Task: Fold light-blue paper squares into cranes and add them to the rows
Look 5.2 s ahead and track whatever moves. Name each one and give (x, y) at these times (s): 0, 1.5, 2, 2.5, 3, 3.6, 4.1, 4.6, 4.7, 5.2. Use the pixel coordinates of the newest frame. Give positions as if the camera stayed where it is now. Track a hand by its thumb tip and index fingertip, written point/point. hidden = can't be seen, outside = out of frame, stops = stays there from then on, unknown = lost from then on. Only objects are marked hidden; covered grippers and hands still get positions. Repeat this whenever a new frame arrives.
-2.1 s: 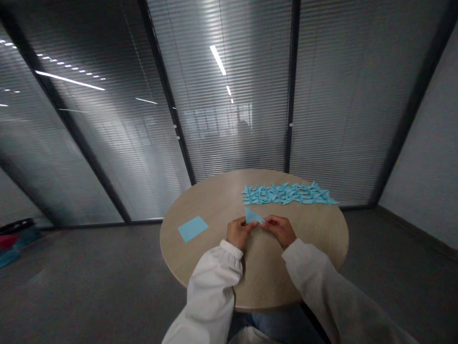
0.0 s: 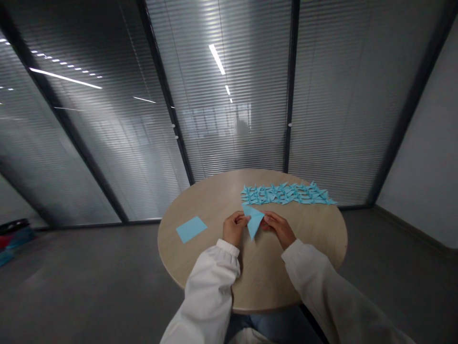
left hand: (252, 217)/(251, 217) (262, 231)/(256, 213) (252, 222)/(247, 214) (253, 224)/(250, 217) (246, 216)/(244, 212) (246, 214)/(243, 211) (255, 225)/(248, 207) (258, 225)/(250, 208) (257, 225)/(250, 209) (257, 223)/(253, 216)
right hand: (267, 217)/(261, 213) (261, 224)/(263, 227) (264, 221)/(265, 221) (262, 225)/(262, 220) (266, 223)/(261, 217) (269, 227)/(258, 224) (261, 225)/(260, 222) stops

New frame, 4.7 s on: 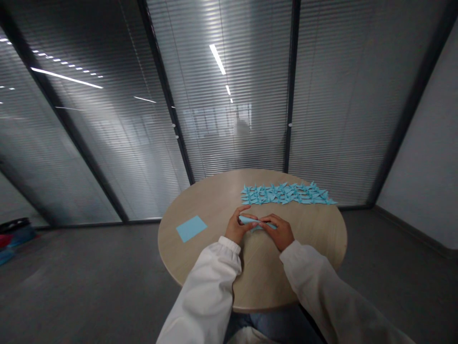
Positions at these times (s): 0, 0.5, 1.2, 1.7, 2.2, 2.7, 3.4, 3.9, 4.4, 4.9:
light-blue folded origami paper: (254, 223) (255, 225) (257, 231) (258, 231) (258, 234) (259, 237) (254, 232) (248, 225) (246, 222) (252, 230)
left hand: (257, 224)/(250, 208) (257, 222)/(253, 215) (255, 219)/(254, 215) (251, 216)/(250, 213) (256, 220)/(253, 212) (259, 223)/(256, 219) (251, 217)/(246, 210) (249, 217)/(237, 206) (243, 214)/(233, 205) (252, 217)/(244, 209)
right hand: (261, 224)/(259, 222) (261, 223)/(260, 223) (260, 224)/(259, 223) (261, 224)/(260, 224) (261, 225)/(260, 225) (259, 227)/(259, 228) (260, 226)/(260, 228) (261, 225)/(260, 229) (269, 217)/(265, 221) (258, 228)/(259, 232)

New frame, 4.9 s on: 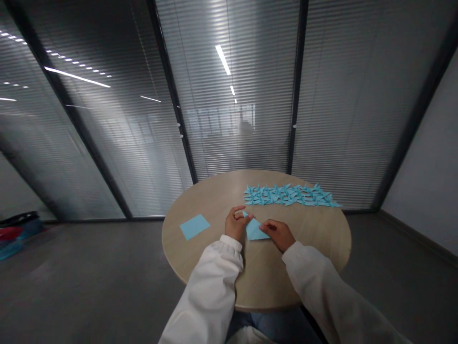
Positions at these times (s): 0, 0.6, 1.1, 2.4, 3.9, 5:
light-blue folded origami paper: (255, 229) (258, 224) (257, 225) (262, 220) (260, 223) (260, 225)
left hand: (254, 216)/(246, 208) (245, 211)/(249, 210) (251, 214)/(255, 211) (254, 215)/(263, 217) (252, 215)/(256, 214) (259, 220)/(261, 217)
right hand: (261, 227)/(261, 232) (266, 222)/(265, 228) (266, 220)/(262, 222) (272, 218)/(272, 214) (270, 217)/(267, 212) (266, 221)/(264, 220)

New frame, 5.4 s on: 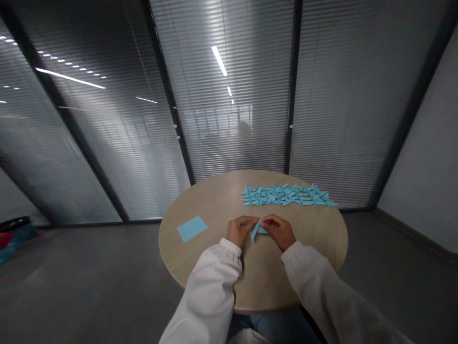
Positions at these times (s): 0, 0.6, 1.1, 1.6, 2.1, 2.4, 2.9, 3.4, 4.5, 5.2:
left hand: (257, 221)/(258, 219) (263, 229)/(261, 220) (259, 224)/(257, 218) (259, 224)/(257, 218) (260, 225)/(258, 219) (261, 227)/(259, 218) (255, 219)/(259, 218) (257, 221)/(259, 221) (259, 225)/(259, 221) (260, 226)/(258, 222)

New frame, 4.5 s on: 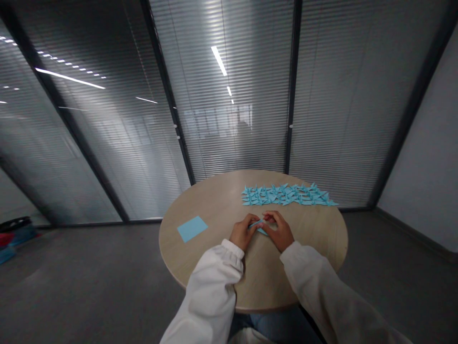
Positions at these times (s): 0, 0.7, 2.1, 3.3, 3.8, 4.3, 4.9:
left hand: (260, 225)/(260, 221) (260, 226)/(258, 222) (259, 225)/(258, 222) (260, 226)/(259, 218) (260, 226)/(257, 216) (258, 224)/(254, 216) (262, 231)/(262, 235)
right hand: (263, 223)/(263, 217) (264, 224)/(261, 225) (263, 223)/(263, 221) (263, 224)/(262, 224) (264, 223)/(263, 222) (266, 220)/(265, 220) (262, 225)/(260, 226)

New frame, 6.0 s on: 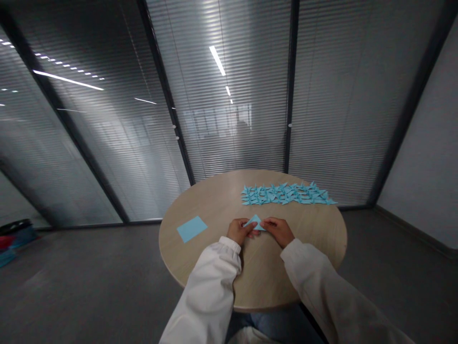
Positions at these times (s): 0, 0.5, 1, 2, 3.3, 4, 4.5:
left hand: (259, 223)/(257, 228) (254, 221)/(254, 226) (255, 221)/(253, 224) (257, 223)/(257, 225) (262, 228)/(260, 212) stops

